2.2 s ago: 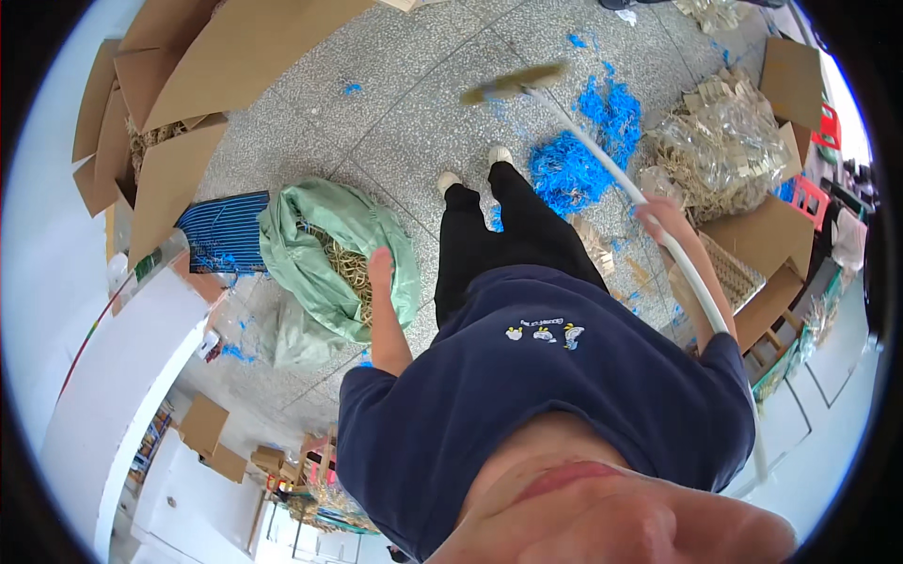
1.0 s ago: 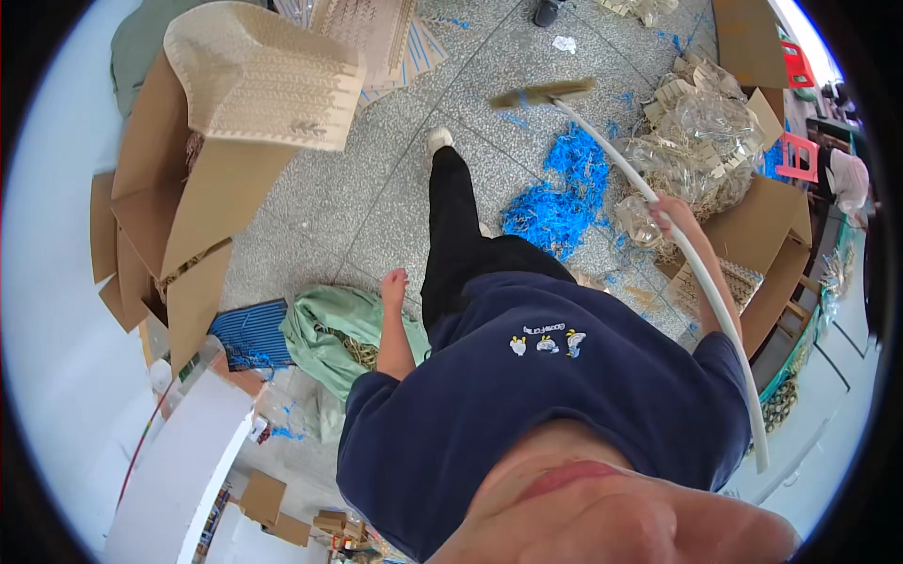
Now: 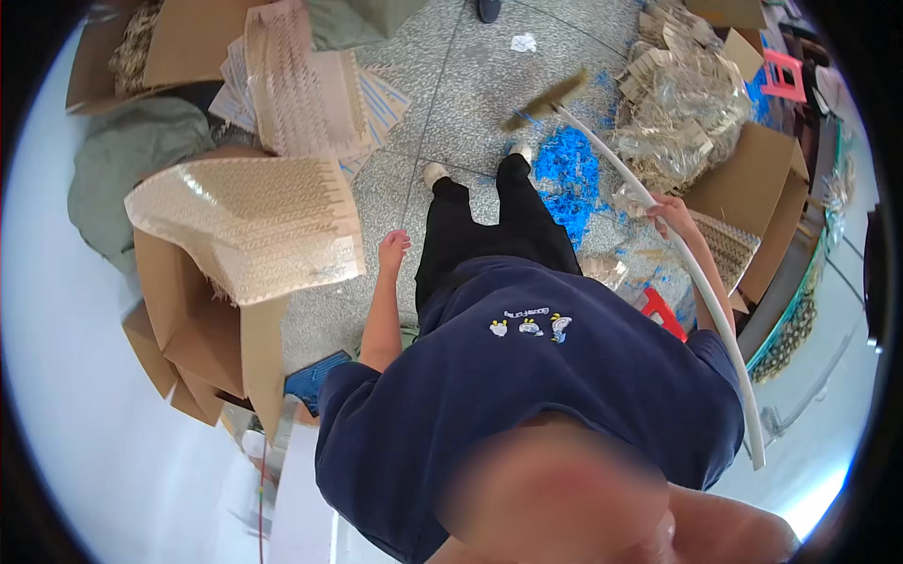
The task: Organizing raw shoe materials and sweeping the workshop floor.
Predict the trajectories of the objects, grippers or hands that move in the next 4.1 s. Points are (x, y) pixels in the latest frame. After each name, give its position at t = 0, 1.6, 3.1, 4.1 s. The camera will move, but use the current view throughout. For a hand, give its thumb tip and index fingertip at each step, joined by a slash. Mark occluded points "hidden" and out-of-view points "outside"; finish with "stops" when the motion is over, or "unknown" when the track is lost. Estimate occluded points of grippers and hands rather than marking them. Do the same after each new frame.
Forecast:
broom with white handle: (638, 188) (607, 427) (703, 364) (781, 297)
small crumpled bundle of beige plastic scraps: (602, 271) (602, 271) (599, 183) (610, 100)
left hand: (402, 235)/(406, 234) (606, 430)/(602, 423) (686, 342)/(683, 339) (754, 265)/(743, 264)

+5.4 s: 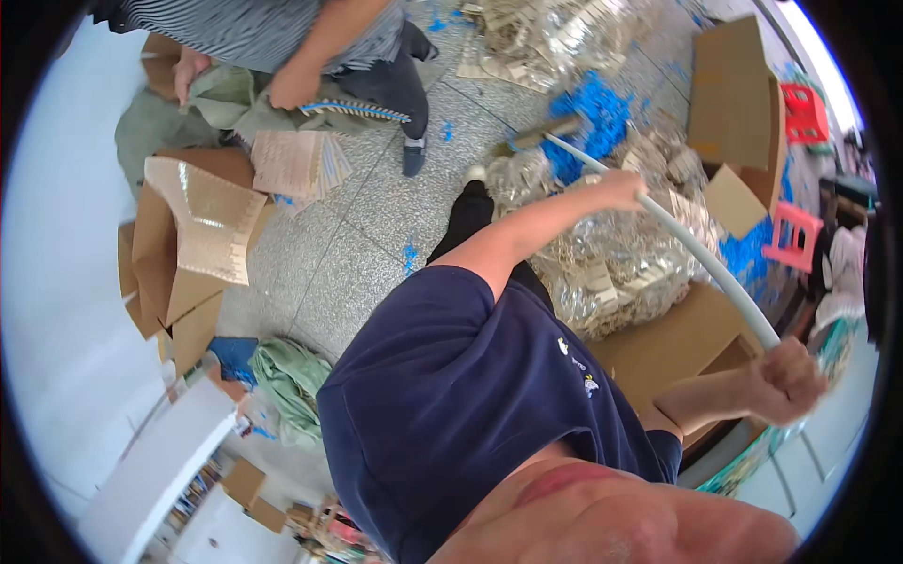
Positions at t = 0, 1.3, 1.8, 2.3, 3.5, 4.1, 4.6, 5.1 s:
broom with white handle: (649, 206) hidden outside outside outside outside outside outside
left hand: (641, 211)/(639, 202) (424, 183)/(427, 189) (458, 65)/(444, 71) (506, 90)/(486, 66) outside outside (322, 69)/(319, 76) (308, 94)/(316, 94)

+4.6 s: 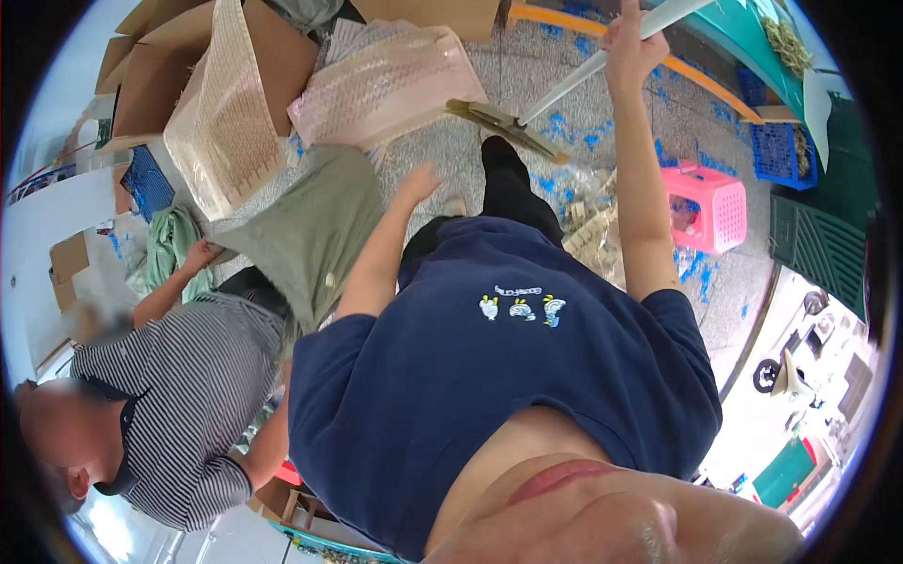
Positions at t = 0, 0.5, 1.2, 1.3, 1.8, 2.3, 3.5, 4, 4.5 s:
broom with white handle: (593, 65) outside outside outside outside outside (546, 50) (573, 61) (416, 48)
left hand: (441, 184)/(433, 176) (407, 193)/(411, 196) (402, 101)/(403, 105) (412, 90)/(415, 97) (437, 203)/(440, 211) (374, 174)/(375, 178) (351, 154)/(345, 150) (327, 145)/(310, 146) (324, 134)/(308, 133)
right hand: (623, 3)/(615, 26) outside outside outside outside outside (562, 73)/(559, 68) (584, 80)/(580, 75) (437, 42)/(431, 34)

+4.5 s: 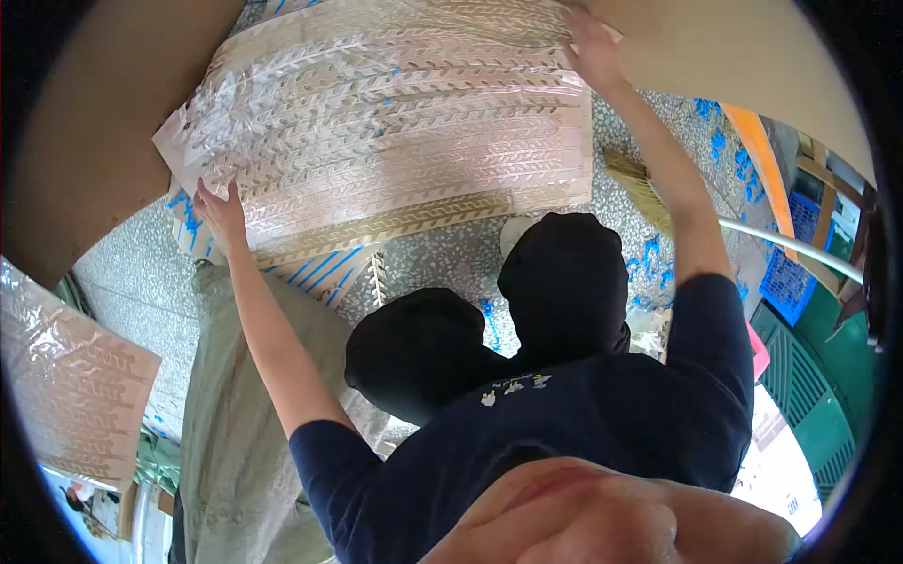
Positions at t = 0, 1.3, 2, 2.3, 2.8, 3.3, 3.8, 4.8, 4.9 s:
stack of pink die-cut sheets: (395, 134) (383, 121) (378, 143) (366, 152) (345, 127) (347, 142) (360, 151) (373, 174) (390, 189)
left hand: (231, 187)/(197, 186) (251, 95)/(242, 42) (283, 165)/(278, 151) (266, 196)/(260, 181) (248, 120)/(221, 85) (307, 71)/(308, 64) (299, 156)/(311, 131) (404, 183)/(397, 155) (384, 193)/(373, 153)
right hand: (569, 38)/(569, 15) (523, 62)/(526, 56) (479, 71)/(476, 23) (422, 48)/(398, 26) outside (380, 34)/(375, 23) outside (509, 143)/(477, 125) (519, 173)/(487, 155)

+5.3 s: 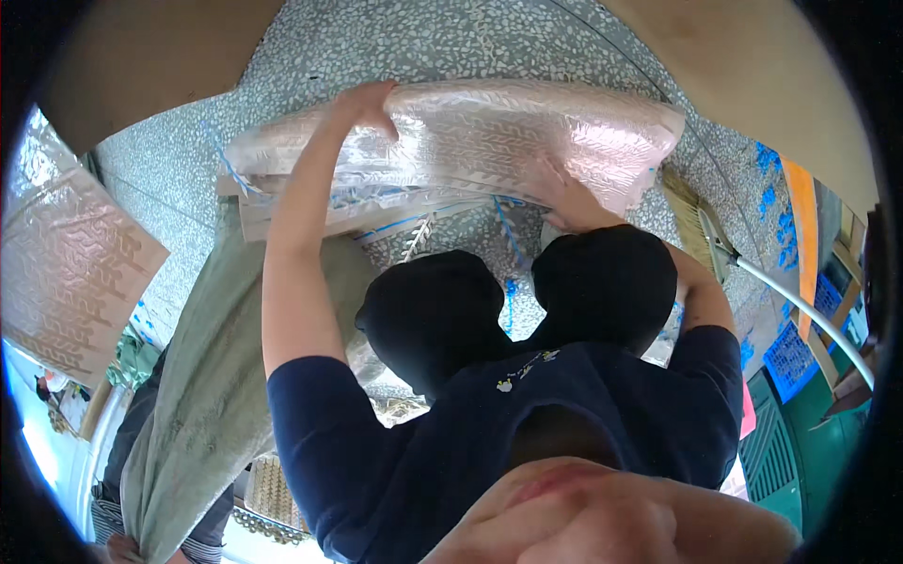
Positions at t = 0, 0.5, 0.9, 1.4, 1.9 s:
stack of pink die-cut sheets: (459, 141) (475, 100) (477, 104) (446, 138) (462, 139)
left hand: (391, 133)/(398, 85) (401, 78)/(396, 48) (410, 142)/(414, 105) (434, 181)/(404, 160) (422, 155)/(441, 143)
right hand: (551, 194)/(531, 169) (592, 85)/(587, 53) (582, 153)/(583, 128) (498, 140)/(476, 96) (541, 164)/(521, 120)

